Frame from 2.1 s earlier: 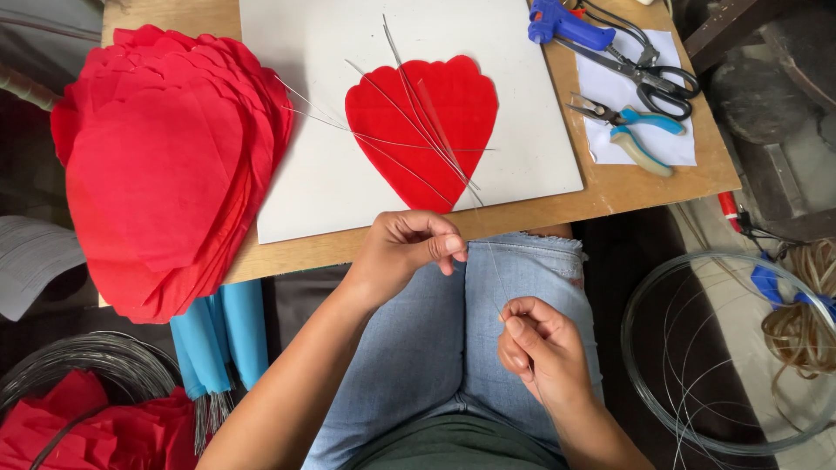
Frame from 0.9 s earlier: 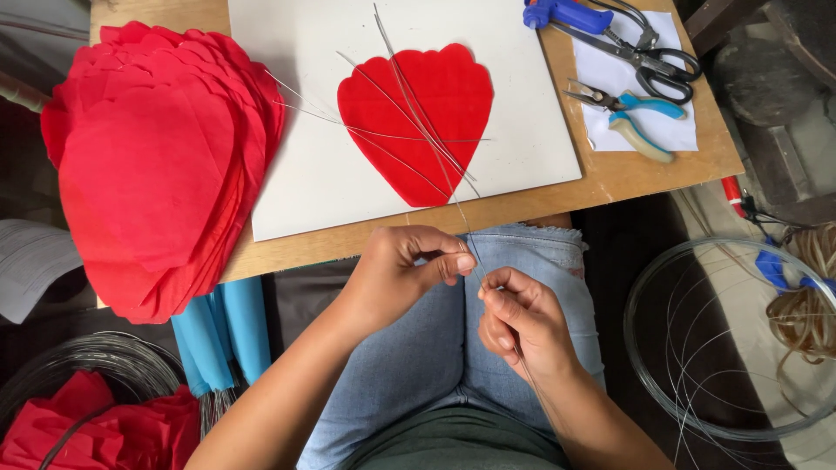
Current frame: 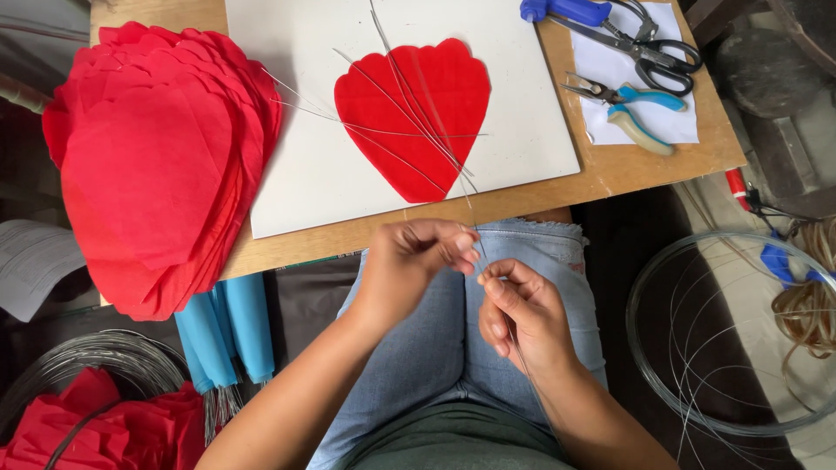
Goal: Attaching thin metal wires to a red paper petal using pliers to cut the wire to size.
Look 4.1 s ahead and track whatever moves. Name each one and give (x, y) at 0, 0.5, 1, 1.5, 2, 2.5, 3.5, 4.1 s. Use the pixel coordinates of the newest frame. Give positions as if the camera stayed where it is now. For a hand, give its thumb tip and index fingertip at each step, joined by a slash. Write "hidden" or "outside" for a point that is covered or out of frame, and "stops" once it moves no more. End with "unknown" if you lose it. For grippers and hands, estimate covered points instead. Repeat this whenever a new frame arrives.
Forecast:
long thin wire from the coil: (479, 245) (478, 248) (469, 245) (491, 235) (475, 257) (475, 268) (469, 275) (467, 277)
short thin wire piece: (425, 248) (459, 240) (463, 245) (435, 198) (443, 211) (435, 216) (443, 227) (444, 232)
left hand: (472, 239)/(474, 242) (472, 248)/(469, 233) (476, 257)/(466, 237) (435, 191)/(430, 172) (415, 156)/(418, 145) (407, 161)/(410, 139) (401, 162)/(404, 152) (400, 164)/(402, 154)
right hand: (486, 283)/(480, 281) (486, 283)/(479, 282) (486, 286)/(477, 289) (501, 274)/(496, 270) (501, 319)/(496, 306) (510, 340)/(507, 324) (507, 349)/(501, 335) (505, 350)/(499, 337)

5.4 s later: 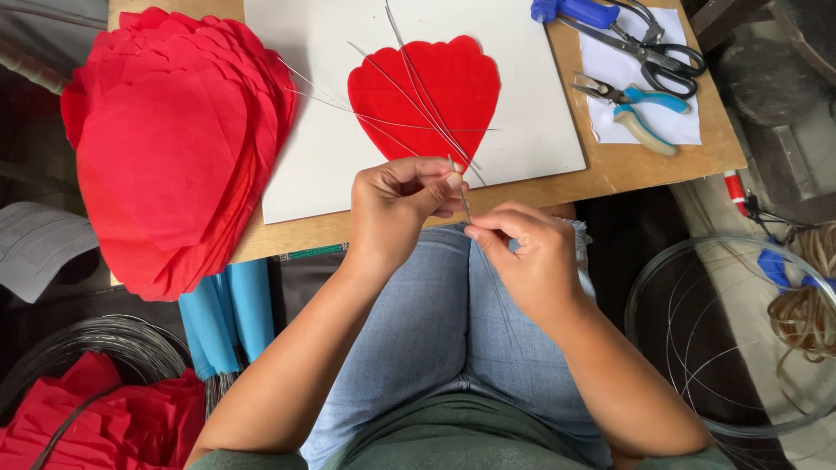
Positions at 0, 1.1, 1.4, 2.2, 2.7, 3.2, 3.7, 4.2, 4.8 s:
long thin wire from the coil: (490, 274) (496, 273) (494, 275) (478, 265) (479, 261) (495, 258) (481, 269) (481, 274) (478, 262)
short thin wire piece: (481, 255) (492, 241) (489, 243) (460, 204) (465, 197) (479, 163) (410, 156) (404, 169) (369, 186)
left hand: (460, 178)/(457, 170) (498, 262)/(493, 251) (496, 261)/(493, 256) (476, 239)/(471, 236) (480, 238)/(476, 230) (510, 300)/(509, 292) (484, 259)/(481, 257) (467, 247)/(467, 243) (447, 243)/(450, 237)
right hand: (471, 224)/(468, 224) (487, 226)/(484, 221) (486, 228)/(484, 224) (481, 287)/(477, 279) (481, 288)/(482, 279) (492, 266)/(488, 255) (503, 316)/(503, 300) (500, 315)/(498, 302) (507, 280)/(502, 284)

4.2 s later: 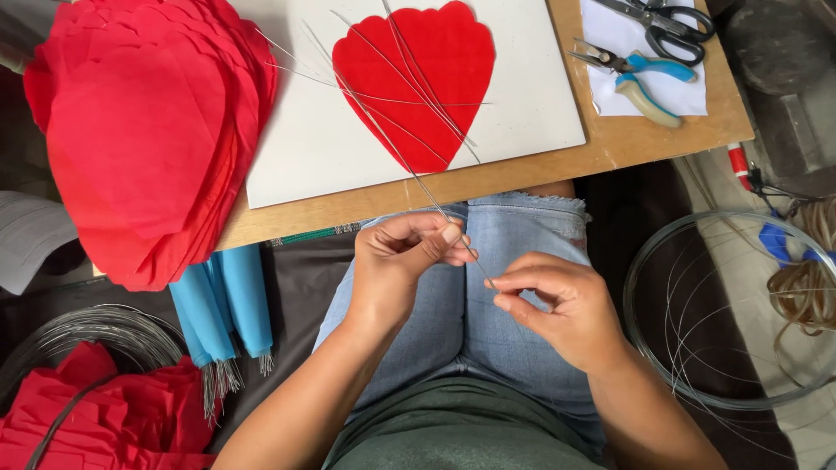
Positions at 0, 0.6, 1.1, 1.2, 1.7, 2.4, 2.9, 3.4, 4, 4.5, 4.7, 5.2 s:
pliers with blue and cream handles: (627, 70) (627, 70) (627, 70) (627, 70) (627, 70) (644, 57) (574, 312) (569, 321) (574, 329) (561, 314) (540, 297) (524, 292)
long thin wire from the coil: (473, 257) (470, 244) (480, 310) (486, 299) (512, 253) (533, 252) (540, 253) (552, 283) (550, 286) (551, 283) (571, 275) (572, 267)
short thin wire piece: (389, 146) (353, 166) (354, 317) (358, 311) (389, 267) (401, 267) (406, 275) (400, 298) (395, 291) stops
left hand: (458, 229)/(458, 225) (437, 225)/(441, 218) (486, 308)/(480, 313) (479, 300)/(487, 312) (498, 258)/(501, 273) (505, 261)/(509, 273) (519, 259)/(523, 273) (535, 291)/(523, 320) (526, 293)/(542, 300) (525, 293)/(546, 282) (517, 284)/(521, 299) (501, 275)/(503, 289)
right hand: (494, 299)/(491, 286) (500, 263)/(495, 267) (499, 309)/(506, 319) (500, 304)/(507, 312) (538, 239)/(527, 243) (666, 89)/(681, 75) (601, 338)/(564, 351) (590, 351)/(568, 311) (587, 358)/(571, 338) (561, 348)/(574, 314) (522, 313)/(540, 279) (504, 308)/(518, 315)

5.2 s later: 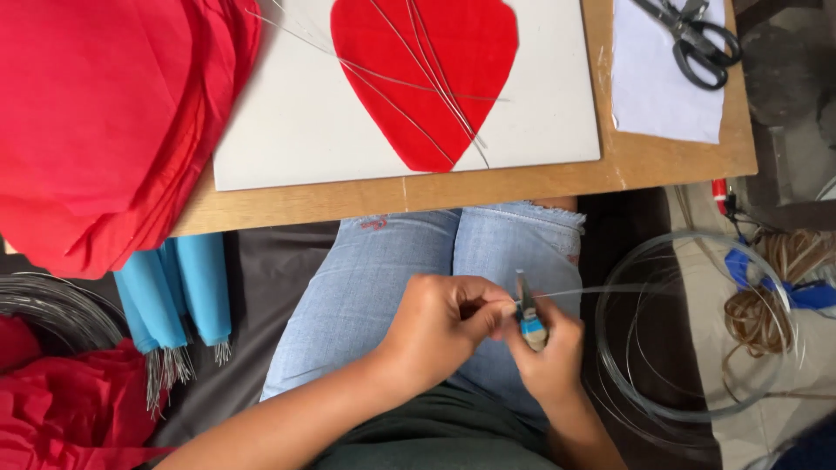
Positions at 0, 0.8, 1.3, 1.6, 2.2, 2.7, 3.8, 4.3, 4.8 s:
pliers with blue and cream handles: (530, 321) (550, 299) (476, 327) (465, 330) (822, 191) (691, 95) (681, 102) stops
long thin wire from the coil: (575, 291) (609, 274) (602, 280) (512, 272) (479, 360) (459, 392) (434, 277) (416, 226) (467, 224)
short thin wire piece: (392, 326) (444, 168) (420, 49) stops
left hand: (513, 306)/(513, 322) (507, 243)/(504, 244) (529, 313)/(514, 301) (485, 298)/(508, 271) (407, 289)/(417, 298) (392, 353)/(384, 358) (298, 240)/(301, 241) (377, 184)/(366, 198) (489, 268)/(503, 255)
right hand: (498, 327)/(512, 335) (522, 308)/(526, 304) (459, 334)/(464, 305) (450, 350)/(472, 316) (823, 215)/(831, 196) (671, 153)/(681, 137) (766, 337)/(826, 331) (508, 280)/(492, 276) (481, 306)/(458, 309)

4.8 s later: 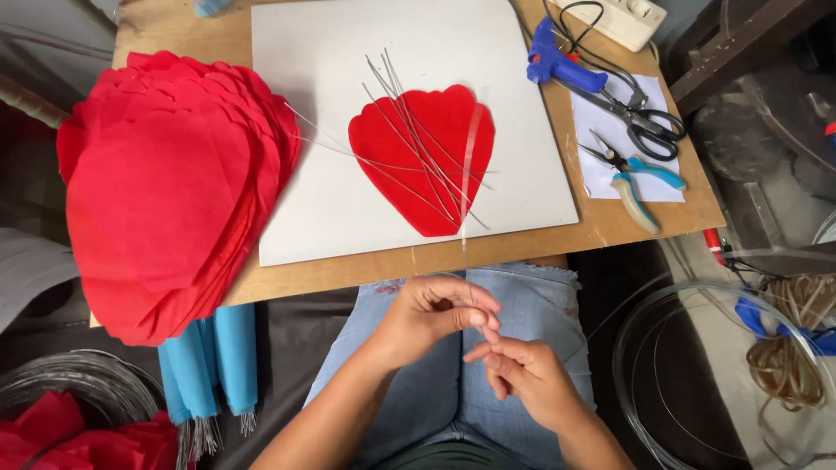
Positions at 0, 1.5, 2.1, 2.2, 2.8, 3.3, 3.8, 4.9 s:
long thin wire from the coil: (468, 281) (465, 308) (461, 297) (461, 298) (456, 301) (478, 285) (447, 270) (454, 268)
left hand: (486, 315)/(497, 304) (466, 273)/(470, 264) (454, 234)/(456, 223) (456, 229)/(458, 219) (445, 219)/(451, 219) (479, 279)/(489, 265) (456, 282)/(453, 271) (468, 312)/(466, 297)
right hand: (488, 355)/(468, 359) (484, 397)/(460, 401) (478, 404)/(456, 409) (477, 402)/(454, 409) (473, 394)/(449, 392) (487, 375)/(463, 369) (488, 363)/(471, 362) (481, 368)/(467, 385)

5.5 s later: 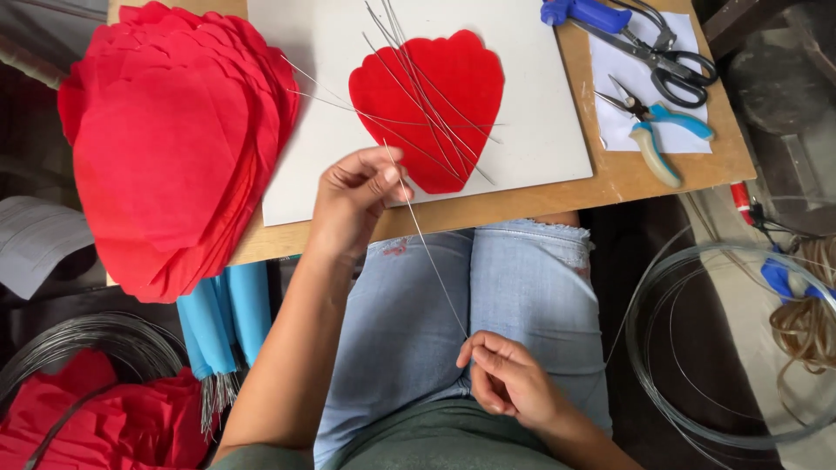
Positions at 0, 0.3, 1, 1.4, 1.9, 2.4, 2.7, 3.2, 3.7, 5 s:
long thin wire from the coil: (428, 255) (430, 247) (577, 183) (568, 169) (579, 167) (508, 205) (474, 217) (459, 248) (464, 255) (535, 292)
short curved thin wire piece: (368, 119) (368, 119) (368, 119) (361, 109) (379, 63) (485, 191) (465, 200) (451, 230) (460, 248) (531, 284)
left hand: (397, 174)/(399, 156) (390, 156)/(391, 142) (271, 41)/(277, 25) (358, 117)/(360, 124) (386, 62)/(390, 50) (500, 226)/(497, 213) (467, 195)/(474, 182) (435, 172)/(442, 163) (453, 197)/(460, 187) (515, 236)/(524, 228)
right hand: (477, 350)/(462, 367) (477, 338)/(459, 352) (582, 273)/(557, 273) (576, 267)/(550, 268) (580, 276)/(555, 275) (526, 308)/(503, 293) (509, 325)/(489, 312) (501, 348)/(480, 333) (504, 341)/(486, 326) (505, 203)/(507, 203)

